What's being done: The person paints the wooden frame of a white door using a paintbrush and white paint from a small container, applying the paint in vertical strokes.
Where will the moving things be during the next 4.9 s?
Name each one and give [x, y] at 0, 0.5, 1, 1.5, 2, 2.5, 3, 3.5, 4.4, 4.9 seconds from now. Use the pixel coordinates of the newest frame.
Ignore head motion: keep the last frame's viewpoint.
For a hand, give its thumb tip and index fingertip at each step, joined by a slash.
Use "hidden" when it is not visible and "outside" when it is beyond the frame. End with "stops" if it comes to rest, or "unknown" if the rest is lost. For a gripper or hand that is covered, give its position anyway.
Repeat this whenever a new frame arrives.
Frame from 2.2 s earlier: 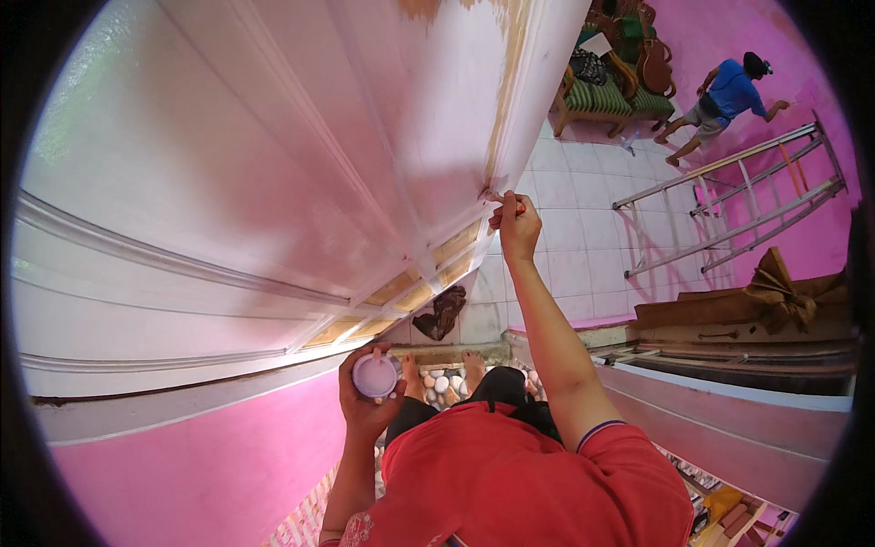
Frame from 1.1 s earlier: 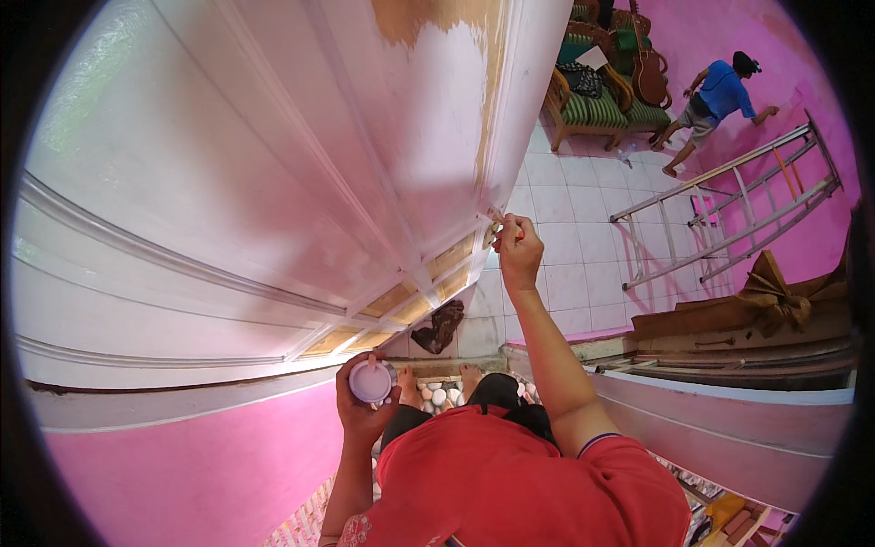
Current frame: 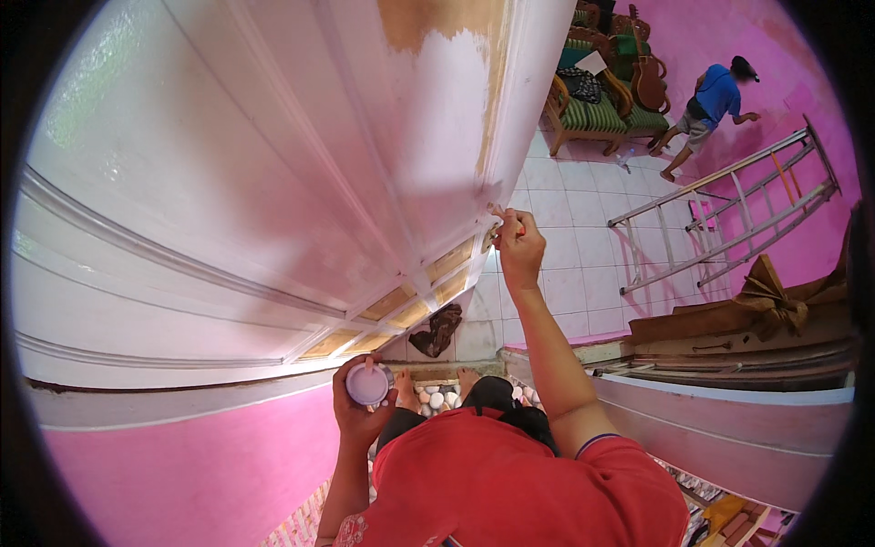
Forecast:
small wooden-handled paintbrush: [505, 216] [516, 215] [484, 235] [466, 250] [459, 256] [477, 248] [487, 238] [434, 275] [495, 217] [508, 167]
right hand: [511, 209]/[505, 217] [526, 209]/[516, 216] [492, 231]/[485, 241] [480, 244]/[473, 251] [471, 249]/[464, 258] [479, 244]/[475, 251] [491, 238]/[487, 244] [441, 275]/[441, 277] [494, 215]/[494, 220] [512, 179]/[514, 175]

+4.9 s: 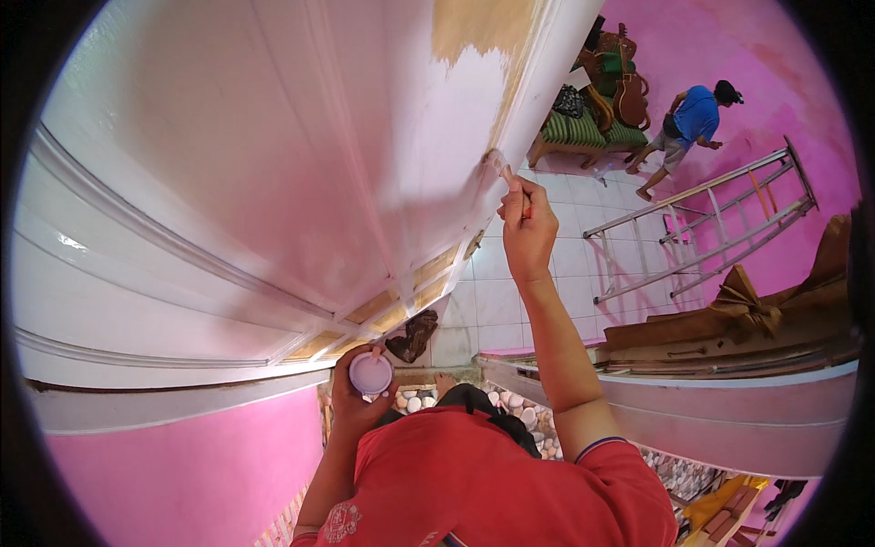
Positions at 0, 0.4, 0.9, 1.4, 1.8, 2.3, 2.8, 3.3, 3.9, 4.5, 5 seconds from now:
small wooden-handled paintbrush: [509, 176] [508, 209] [534, 177] [453, 352] [440, 358] [439, 350] [465, 323] [474, 316] [524, 252] [515, 170] [515, 190]
small plastic cup of paint: [370, 373] [370, 364] [371, 356] [399, 334] [400, 333] [400, 333] [407, 324] [413, 315] [407, 306] [374, 334] [368, 340]
left hand: [394, 386]/[367, 350] [391, 379]/[366, 340] [393, 372]/[368, 330] [417, 354]/[399, 308] [420, 356]/[402, 306] [420, 357]/[400, 306] [424, 347]/[406, 299] [432, 338]/[414, 289] [427, 325]/[407, 279] [396, 350]/[373, 310] [391, 356]/[368, 316]
right hand: [512, 188]/[513, 185] [516, 204]/[513, 210] [556, 183]/[547, 185] [483, 365]/[481, 344] [461, 377]/[444, 358] [462, 368]/[444, 349] [497, 321]/[487, 321] [516, 309]/[498, 314] [550, 254]/[531, 253] [537, 167]/[524, 173] [532, 183]/[522, 191]

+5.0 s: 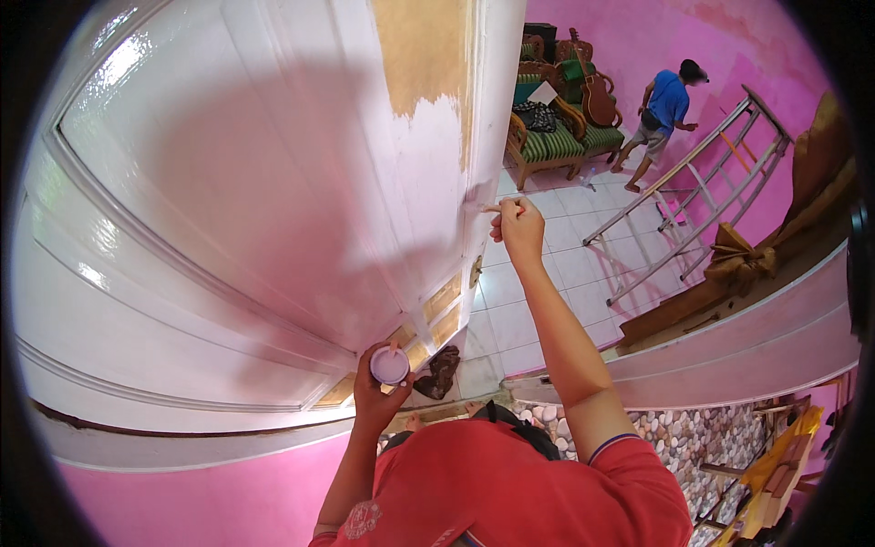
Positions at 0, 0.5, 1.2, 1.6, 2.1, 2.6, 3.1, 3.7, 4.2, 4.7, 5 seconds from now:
small wooden-handled paintbrush: [495, 209] [489, 214] [489, 179] [494, 188] [508, 153] [492, 143] [486, 155] [492, 141] [492, 123] [493, 122] [500, 123]
right hand: [508, 200]/[501, 209] [502, 204]/[497, 217] [505, 173]/[496, 186] [505, 175]/[498, 190] [522, 148]/[514, 159] [493, 151]/[497, 144] [490, 166]/[492, 157] [499, 157]/[496, 142] [502, 144]/[497, 124] [503, 140]/[496, 124] [517, 137]/[511, 120]

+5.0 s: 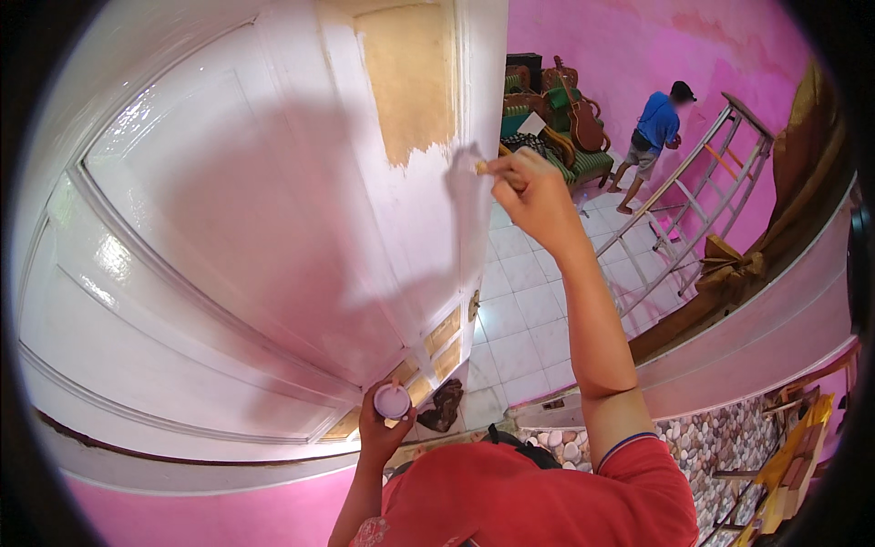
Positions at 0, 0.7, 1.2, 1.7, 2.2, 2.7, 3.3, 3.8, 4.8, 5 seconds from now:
small wooden-handled paintbrush: [485, 168] [481, 150] [513, 214] [489, 335] [455, 379] [445, 380] [455, 365] [471, 351] [498, 178] [498, 191]
small plastic cup of paint: [392, 401] [394, 401] [390, 403] [403, 401] [419, 389] [419, 388] [419, 385] [424, 370] [400, 385] [397, 388]
left hand: [416, 411]/[391, 382] [417, 413]/[390, 382] [414, 413]/[386, 384] [424, 410]/[398, 380] [438, 399]/[415, 368] [439, 399]/[417, 367] [440, 397]/[417, 365] [444, 383]/[419, 351] [424, 394]/[395, 366] [422, 396]/[392, 369]
right hand: [501, 180]/[495, 164] [493, 165]/[484, 150] [529, 224]/[526, 214] [514, 334]/[509, 324] [471, 381]/[470, 370] [456, 383]/[454, 373] [476, 354]/[477, 350] [497, 334]/[496, 345] [514, 178]/[503, 182] [519, 193]/[511, 193]

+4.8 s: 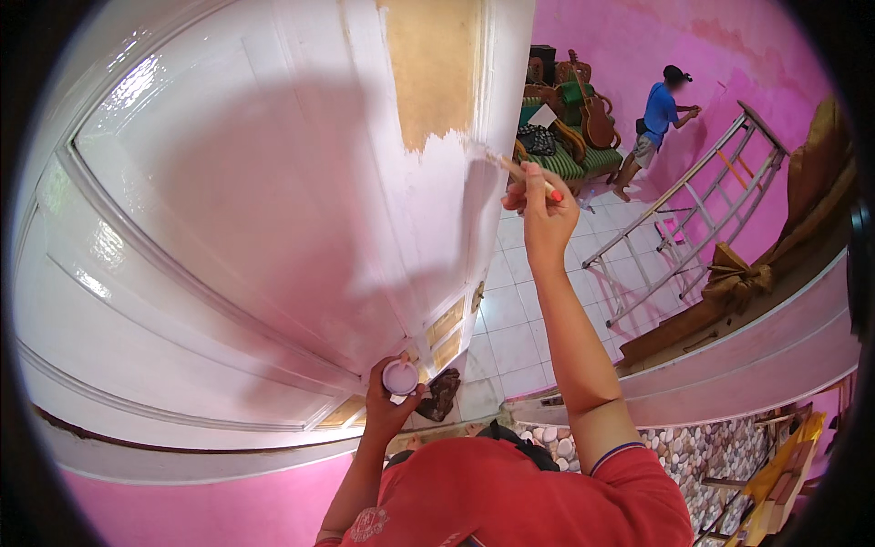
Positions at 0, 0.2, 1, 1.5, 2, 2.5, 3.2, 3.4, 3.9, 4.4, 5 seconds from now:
small wooden-handled paintbrush: [514, 170] [514, 184] [504, 194] [510, 182] [508, 178] [507, 173] [511, 98] [524, 114] [525, 106] [525, 60] [527, 67]
right hand: [531, 171]/[519, 175] [536, 187]/[526, 186] [509, 190]/[504, 193] [517, 177]/[512, 178] [517, 176]/[514, 174] [517, 170]/[513, 169] [522, 102]/[512, 103] [538, 116]/[531, 118] [535, 107]/[532, 109] [544, 64]/[535, 71] [540, 65]/[538, 70]

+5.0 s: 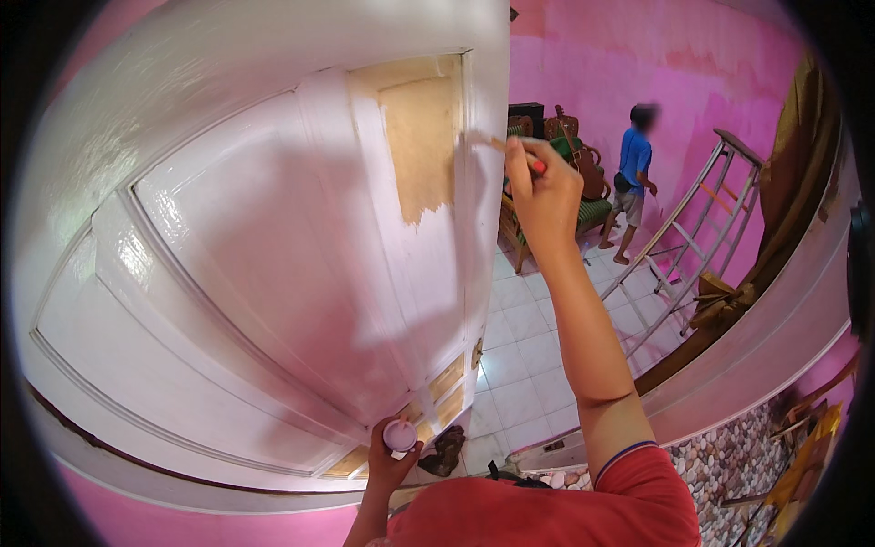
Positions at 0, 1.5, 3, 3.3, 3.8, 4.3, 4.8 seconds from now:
small wooden-handled paintbrush: [503, 146] [480, 100] [459, 400] [461, 396] [471, 387] [475, 392] [475, 395]
small plastic cup of paint: [399, 436] [402, 441] [434, 413] [432, 412] [428, 412] stops
left hand: [423, 445]/[395, 419] [422, 450]/[399, 424] [453, 428]/[431, 393] [451, 427]/[429, 393] [448, 427]/[424, 393] stops
right hand: [513, 144]/[513, 147] [477, 88]/[490, 97] [475, 394]/[473, 389] [476, 387]/[473, 382] [499, 374]/[492, 373] [500, 379]/[491, 379] [500, 379]/[493, 392]

